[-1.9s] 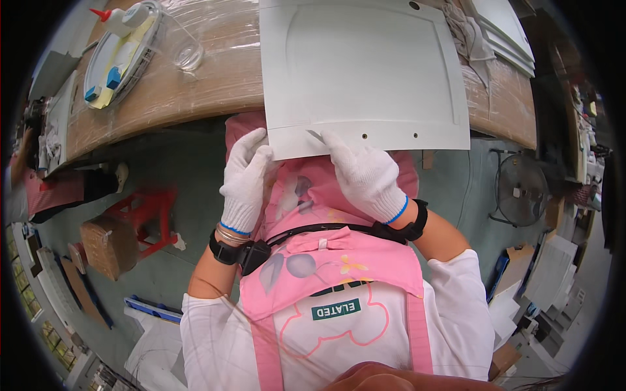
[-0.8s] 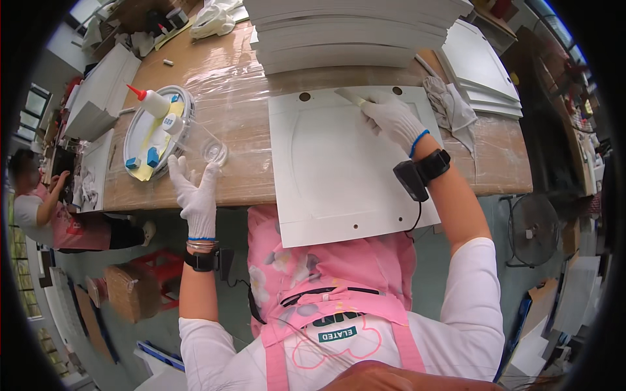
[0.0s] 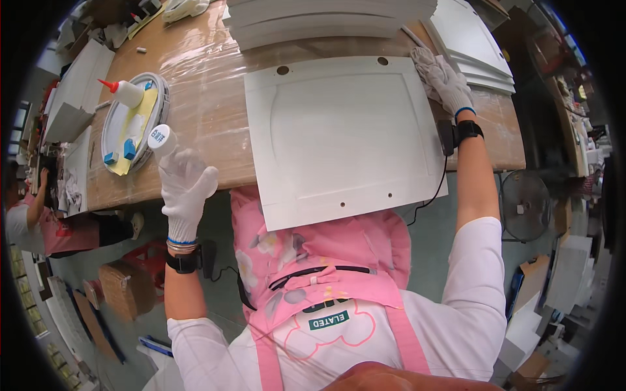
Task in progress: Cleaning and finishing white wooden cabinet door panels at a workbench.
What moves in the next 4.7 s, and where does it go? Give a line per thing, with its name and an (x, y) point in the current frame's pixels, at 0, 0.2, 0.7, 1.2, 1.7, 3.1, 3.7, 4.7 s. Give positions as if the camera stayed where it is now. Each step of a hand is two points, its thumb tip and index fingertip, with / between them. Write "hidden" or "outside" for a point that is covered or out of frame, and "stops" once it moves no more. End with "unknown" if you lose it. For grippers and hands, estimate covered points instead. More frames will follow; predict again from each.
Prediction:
clear plastic bottle with white cap: (174, 156) (218, 200) (240, 228) (258, 222) (280, 218) (173, 113) (186, 129) (186, 129)
off-white cloth rag: (430, 70) (442, 78) (522, 156) (484, 205) (469, 218) (454, 197) (428, 189) (354, 196)
left hand: (211, 170)/(178, 144) (228, 210)/(195, 174) (215, 231)/(223, 199) (231, 222)/(244, 193) (244, 214)/(261, 189) (199, 108)/(169, 99) (255, 205)/(280, 217) (272, 209)/(288, 224)
right hand: (430, 76)/(443, 67) (450, 80)/(453, 78) (540, 170)/(534, 155) (514, 213)/(504, 180) (490, 201)/(484, 194) (475, 174)/(465, 167) (427, 181)/(427, 163) (349, 190)/(350, 191)

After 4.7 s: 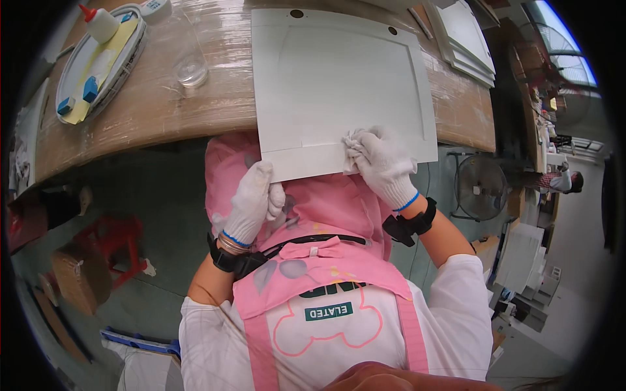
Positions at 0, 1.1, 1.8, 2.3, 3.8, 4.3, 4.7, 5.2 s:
white cabinet door panel: (344, 84) (338, 80) (343, 81) (342, 79) (359, 89) (356, 90) (348, 86) (346, 86)
off-white cloth rag: (356, 152) (283, 150) (339, 156) (295, 166) (391, 146) (427, 124) (351, 62) (301, 67)
left hand: (262, 162)/(278, 180) (273, 162)/(285, 180) (275, 165)/(283, 182) (275, 168)/(286, 185) (257, 151)/(268, 160) (251, 150)/(263, 163) (252, 152)/(267, 170) (266, 158)/(274, 182)
right hand: (351, 145)/(352, 145) (283, 144)/(281, 137) (335, 172)/(332, 164) (298, 170)/(291, 164) (348, 148)/(350, 142) (426, 115)/(423, 115) (310, 76)/(312, 69) (257, 95)/(258, 88)

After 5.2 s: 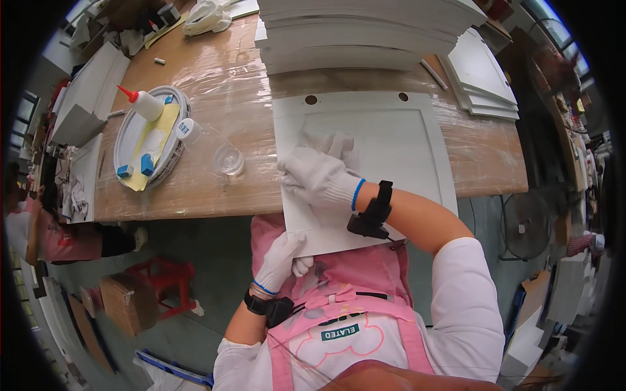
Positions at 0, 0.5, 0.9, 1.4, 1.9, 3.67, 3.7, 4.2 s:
off-white cloth rag: (323, 152) (325, 148) (328, 112) (326, 94) (322, 94) (442, 146) (441, 156) (391, 203)
left hand: (300, 232)/(308, 252) (307, 234)/(314, 245) (315, 238)/(323, 244) (314, 237)/(322, 243) (315, 237)/(322, 245) (287, 228)/(297, 235) (287, 226)/(297, 234) (282, 216)/(292, 224)
right hand: (287, 181)/(289, 173) (281, 170)/(280, 160) (292, 127)/(296, 124) (292, 106)/(296, 105) (291, 108)/(294, 107) (413, 154)/(420, 138) (412, 165)/(419, 148) (374, 229)/(363, 220)

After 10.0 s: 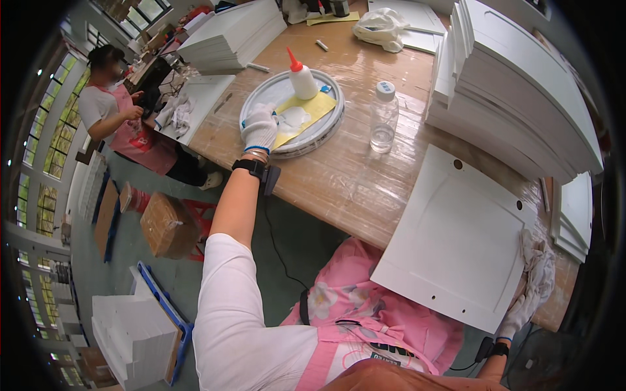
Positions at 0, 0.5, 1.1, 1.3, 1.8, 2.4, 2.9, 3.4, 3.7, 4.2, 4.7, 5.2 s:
small blue polishing block: (273, 113) (310, 169) (419, 312) (426, 314) (502, 328) (507, 318) (499, 313) stops
left hand: (274, 116)/(272, 106) (290, 161)/(318, 162) (421, 296)/(421, 308) (423, 303)/(421, 316) (343, 233)/(350, 231) (366, 260)/(363, 261) stops

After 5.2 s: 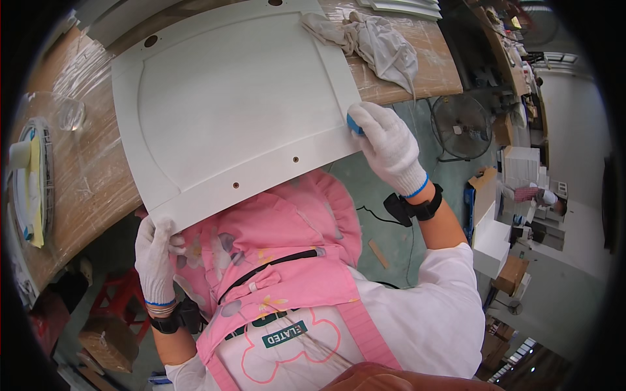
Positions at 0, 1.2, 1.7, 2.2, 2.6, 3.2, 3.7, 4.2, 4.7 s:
white cabinet door panel: (236, 100) (236, 100) (236, 100) (236, 100) (237, 101) (236, 100) (235, 101) (238, 99) (190, 122)
small blue polishing block: (355, 123) (356, 122) (358, 123) (359, 123) (356, 124) (355, 125) (356, 123) (372, 117) (204, 173)
left hand: (162, 215)/(168, 216) (162, 218)/(169, 217) (162, 215)/(168, 217) (162, 216)/(169, 218) (162, 215)/(169, 217) (163, 216)/(169, 217) (162, 216)/(168, 217) (166, 217)/(170, 216) (185, 249)/(135, 212)

